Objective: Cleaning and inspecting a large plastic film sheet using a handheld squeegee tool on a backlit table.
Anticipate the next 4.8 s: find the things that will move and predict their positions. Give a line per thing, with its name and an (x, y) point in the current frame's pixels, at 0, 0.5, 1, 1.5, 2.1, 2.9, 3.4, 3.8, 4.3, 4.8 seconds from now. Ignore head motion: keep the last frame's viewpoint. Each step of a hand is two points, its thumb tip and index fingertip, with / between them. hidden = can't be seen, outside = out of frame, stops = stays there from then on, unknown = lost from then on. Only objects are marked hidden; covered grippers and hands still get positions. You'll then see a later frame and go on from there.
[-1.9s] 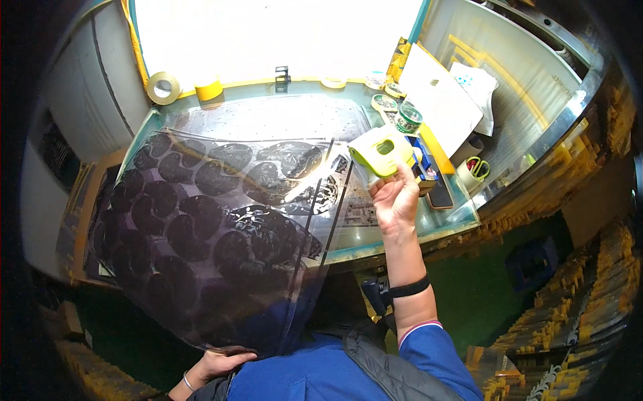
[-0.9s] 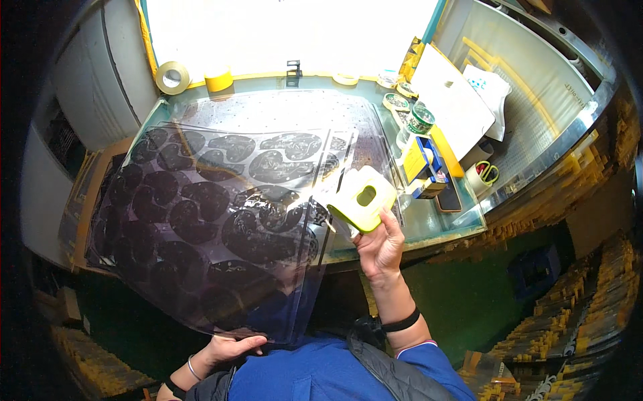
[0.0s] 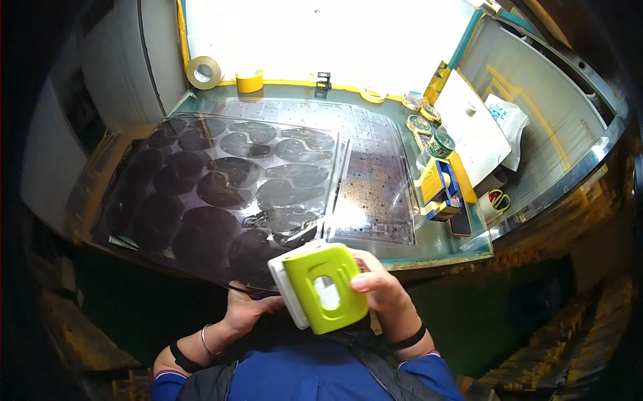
green and white hole punch: (320, 288) (356, 305) (371, 253) (367, 252) (371, 246) (376, 220) (373, 223) (401, 199) (429, 174) (426, 174)
film sheets with large black oval patterns: (226, 192) (239, 199) (236, 196) (240, 195) (241, 202) (243, 210) (245, 210) (254, 216) (252, 220) (249, 219)
left hand: (283, 296)/(279, 285) (296, 285)/(305, 278) (293, 269)/(295, 263) (297, 269)/(299, 263) (293, 288)/(294, 276) (290, 312)/(291, 297) (291, 315)/(293, 305) (277, 335)/(280, 334) (258, 347)/(259, 346) (257, 348)/(257, 347)
right hand: (357, 284)/(317, 255) (389, 299)/(351, 275) (400, 256)/(381, 242) (396, 254)/(369, 240) (399, 249)/(378, 234) (403, 223)/(382, 209) (398, 230)/(383, 218) (430, 207)/(411, 189) (459, 187)/(433, 174) (455, 187)/(428, 177)

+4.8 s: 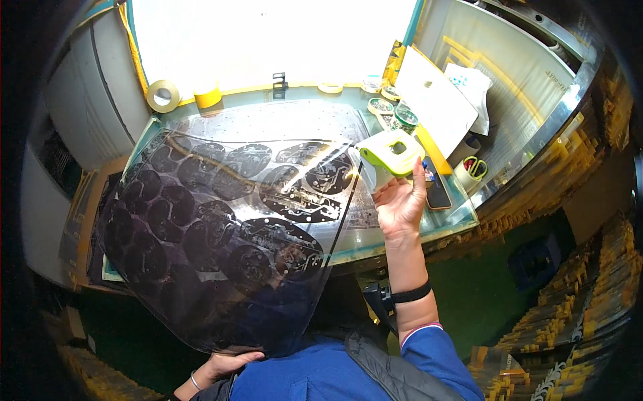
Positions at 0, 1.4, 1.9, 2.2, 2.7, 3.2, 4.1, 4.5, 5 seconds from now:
green and white hole punch: (390, 153) (347, 203) (385, 218) (330, 299) (389, 278) (361, 279) (364, 241) (362, 232) (370, 249)
film sheets with large black oval patterns: (227, 231) (222, 228) (215, 223) (203, 216) (205, 229) (199, 229) (86, 230) (111, 231) (114, 224)
left hand: (260, 356)/(260, 355) (266, 345)/(269, 345) (266, 326)/(267, 319) (294, 289)/(315, 299) (110, 283)/(118, 270) (111, 280)/(112, 276) (89, 299)/(89, 296) (130, 289)/(126, 289) (117, 303)/(115, 303)
right hand: (421, 161)/(393, 156) (373, 209)/(355, 195) (413, 221)/(393, 207) (362, 273)/(328, 279) (407, 259)/(374, 255) (388, 262)/(358, 251) (378, 217)/(347, 211) (374, 212)/(346, 208) (399, 230)/(356, 220)

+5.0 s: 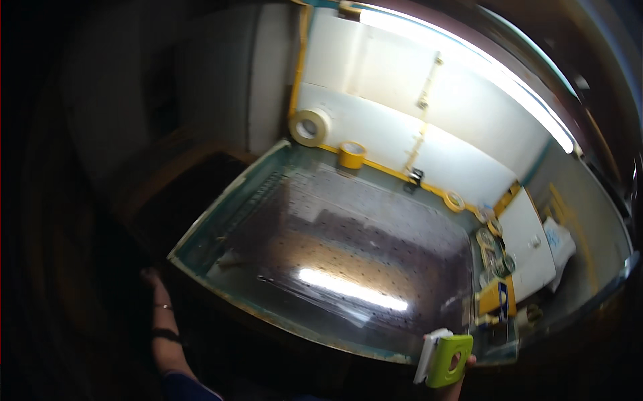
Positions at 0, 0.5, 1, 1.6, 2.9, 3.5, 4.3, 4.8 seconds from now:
green and white hole punch: (445, 359) (440, 358) (474, 364) (480, 346) (467, 358) (447, 362) (446, 360) (449, 354)
clear film sheets with small black dots: (352, 256) (380, 263) (365, 280) (402, 296) (370, 294) (380, 302) stops
left hand: (150, 265)/(147, 263) (382, 316)/(396, 283) (334, 361)/(347, 326) (378, 355)/(401, 352) (376, 364)/(373, 369) (388, 358)/(391, 354) (390, 357)/(393, 353) (382, 363)/(386, 359)
right hand: (474, 352)/(444, 334) (468, 358)/(445, 351) (494, 368)/(480, 337) (502, 355)/(488, 334) (489, 361)/(476, 349) (470, 368)/(454, 354) (468, 367)/(452, 352) (470, 362)/(455, 349)

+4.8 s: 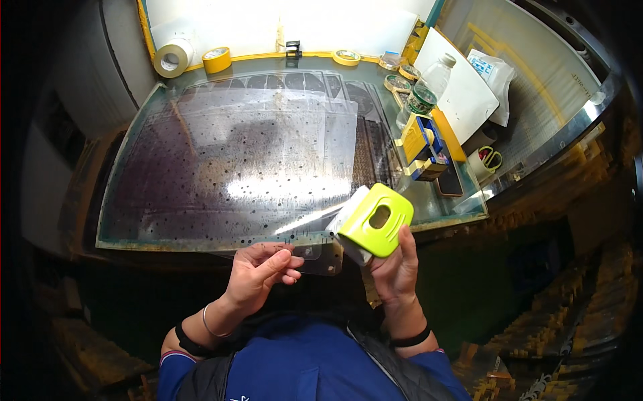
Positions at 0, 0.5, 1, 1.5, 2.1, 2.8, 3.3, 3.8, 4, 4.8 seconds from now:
green and white hole punch: (373, 222) (385, 193) (380, 191) (391, 180) (408, 136) (405, 129) (389, 153) (371, 176) (371, 176) (358, 241)
clear film sheets with small black dots: (244, 178) (244, 190) (244, 191) (243, 195) (235, 206) (234, 203) (231, 199) (231, 191) (231, 191) (224, 180)
left hand: (282, 253)/(290, 247) (276, 290)/(283, 286) (275, 292)/(283, 289) (262, 308)/(267, 303) (247, 334)/(250, 329) (244, 334)/(246, 330) (245, 328)/(247, 324) (251, 321)/(254, 320) (251, 322)/(255, 321) (270, 275)/(276, 270)
right hand: (405, 227)/(382, 213) (418, 197)/(395, 182) (413, 196)/(390, 180) (423, 188)/(403, 171) (445, 144)/(414, 134) (437, 136)/(409, 127) (421, 159)/(400, 143) (402, 184)/(383, 166) (402, 183)/(382, 165) (397, 230)/(357, 218)

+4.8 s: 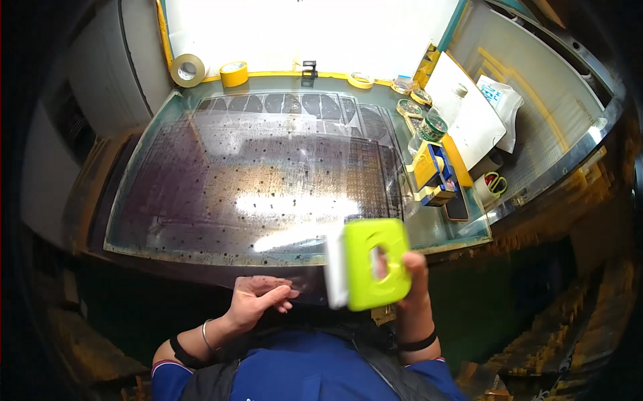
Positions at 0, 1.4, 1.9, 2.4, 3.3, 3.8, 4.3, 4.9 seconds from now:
green and white hole punch: (370, 264) (359, 243) (356, 245) (351, 247) (366, 206) (364, 207) (375, 200) (420, 160)
clear film sheets with small black dots: (241, 198) (226, 197) (227, 193) (230, 200) (234, 211) (234, 211) (239, 217) (247, 217)
left hand: (282, 291)/(288, 287) (273, 267)/(275, 255) (275, 264)/(278, 252) unknown
right hand: (407, 254)/(370, 242) (392, 242)/(368, 230) (390, 245)/(361, 230) (384, 251)/(365, 235) (398, 208)/(374, 194) (395, 210)/(373, 196) (406, 205)/(385, 187) (454, 171)/(428, 155)

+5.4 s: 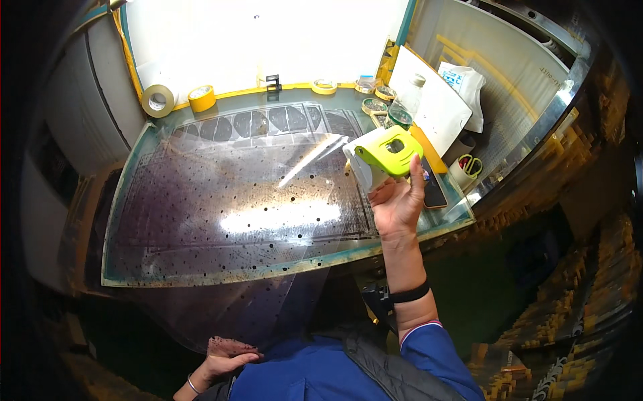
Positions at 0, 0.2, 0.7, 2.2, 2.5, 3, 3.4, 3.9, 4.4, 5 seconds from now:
green and white hole punch: (386, 153) (385, 153) (362, 188) (353, 199) (369, 251) (278, 321) (297, 311) (328, 311) (339, 301) (372, 258)
clear film sheets with small black dots: (231, 235) (231, 234) (226, 227) (227, 229) (220, 224) (216, 227) (217, 221) (222, 212) (235, 196) (166, 163)
left hand: (254, 355)/(254, 352) (255, 356)/(253, 354) (251, 348)/(252, 344) (259, 340)/(261, 335) (260, 318)/(264, 313) (224, 303)/(243, 302) (181, 302)/(188, 305) (209, 196)/(201, 190) (233, 141)/(222, 137) (74, 156)/(77, 164)
right hand: (421, 159)/(394, 146) (419, 159)/(394, 148) (397, 189)/(374, 174) (380, 202)/(364, 191) (398, 241)/(368, 232) (296, 299)/(263, 300) (319, 290)/(284, 289) (345, 320)/(310, 271) (360, 313)/(327, 267) (401, 253)/(369, 229)

